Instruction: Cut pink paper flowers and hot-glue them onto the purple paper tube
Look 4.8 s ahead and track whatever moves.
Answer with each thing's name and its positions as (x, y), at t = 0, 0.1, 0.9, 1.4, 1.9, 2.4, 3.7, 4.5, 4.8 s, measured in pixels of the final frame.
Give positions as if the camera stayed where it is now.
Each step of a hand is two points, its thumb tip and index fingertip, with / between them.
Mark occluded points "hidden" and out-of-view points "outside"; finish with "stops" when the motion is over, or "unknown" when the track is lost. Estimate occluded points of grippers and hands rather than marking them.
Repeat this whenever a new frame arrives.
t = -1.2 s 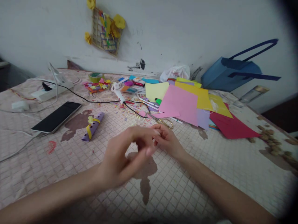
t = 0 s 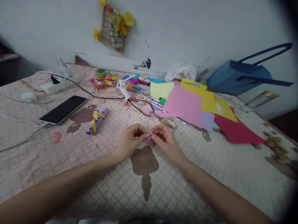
left hand: (151, 135)/(148, 135) (150, 135)/(147, 133) (152, 138)/(149, 142) (152, 138)/(148, 142) (152, 138)/(149, 141) (151, 136)/(148, 138) (152, 139)/(148, 141) stops
right hand: (152, 135)/(153, 133) (151, 135)/(153, 137) stops

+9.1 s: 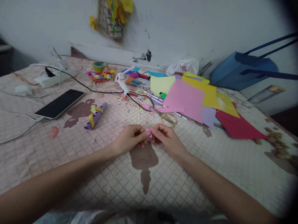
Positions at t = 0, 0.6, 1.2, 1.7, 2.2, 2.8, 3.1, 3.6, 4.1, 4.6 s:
left hand: (151, 133)/(146, 140) (152, 136)/(147, 141) (152, 137)/(148, 141) (153, 139)/(149, 141) (152, 138)/(147, 142) stops

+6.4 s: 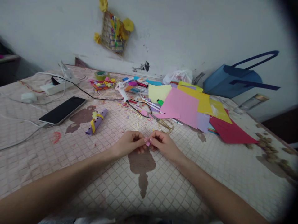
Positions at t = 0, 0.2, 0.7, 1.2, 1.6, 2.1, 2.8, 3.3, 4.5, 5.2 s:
small pink paper piece: (148, 142) (147, 143) (146, 143) (145, 139) (144, 131) (146, 140) (137, 122) (135, 120) (135, 120) (139, 124)
gold-handled scissors: (161, 122) (161, 122) (161, 122) (162, 121) (162, 121) (159, 125) (149, 134) stops
left hand: (150, 140)/(147, 145) (150, 140)/(146, 145) (149, 139)/(145, 143) (147, 135)/(141, 140) (145, 133)/(142, 135) (149, 138)/(146, 140) (136, 124)/(137, 125) (135, 122)/(136, 123) (135, 123)/(136, 123) (140, 127)/(140, 129)
right hand: (148, 138)/(150, 143) (148, 138)/(151, 143) (150, 138)/(151, 142) (165, 125)/(167, 125) (154, 131)/(154, 130) (149, 138)/(153, 136) (158, 135)/(145, 150) (156, 135)/(145, 153) (156, 134)/(146, 152) (158, 133)/(148, 152)

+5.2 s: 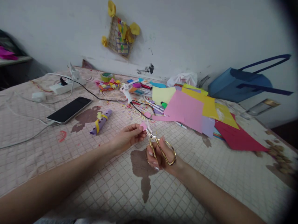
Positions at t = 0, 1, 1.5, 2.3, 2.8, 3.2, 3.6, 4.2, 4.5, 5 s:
small pink paper piece: (143, 126) (145, 130) (149, 142) (147, 134) (152, 140) (152, 141) (150, 140) stops
gold-handled scissors: (153, 137) (162, 131) (158, 132) (161, 127) stops
left hand: (144, 129)/(143, 131) (147, 132)/(145, 136) (152, 140)/(148, 143) (146, 132)/(144, 132) (149, 142)/(151, 136) (152, 144)/(153, 143) (153, 142)/(149, 139) (152, 142)/(148, 138) (151, 141)/(149, 140) (152, 141)/(149, 141)
right hand: (162, 136)/(151, 155) (158, 136)/(159, 143) (151, 142)/(153, 140) (161, 132)/(160, 133) (154, 139)/(155, 144) (153, 141)/(156, 145) (153, 141)/(154, 146) (154, 138)/(154, 143) stops

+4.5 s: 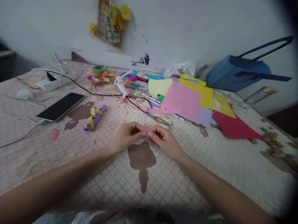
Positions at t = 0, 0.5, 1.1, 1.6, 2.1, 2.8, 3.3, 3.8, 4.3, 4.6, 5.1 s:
left hand: (147, 134)/(145, 134) (148, 134)/(145, 135) (147, 134)/(144, 135) (149, 136)/(145, 137) (149, 136)/(146, 137) (149, 137)/(145, 140) (150, 142)/(146, 142) (148, 136)/(145, 140) (147, 135)/(144, 139) (136, 131)/(134, 133) (136, 126)/(135, 125)
right hand: (149, 133)/(150, 138) (150, 132)/(149, 139) (148, 135)/(148, 139) (149, 135)/(150, 139) (152, 130)/(150, 139) (148, 135)/(150, 138) (148, 136)/(151, 140) (150, 133)/(152, 138) (150, 133)/(149, 140) (150, 131)/(148, 130) (146, 128)/(147, 126)

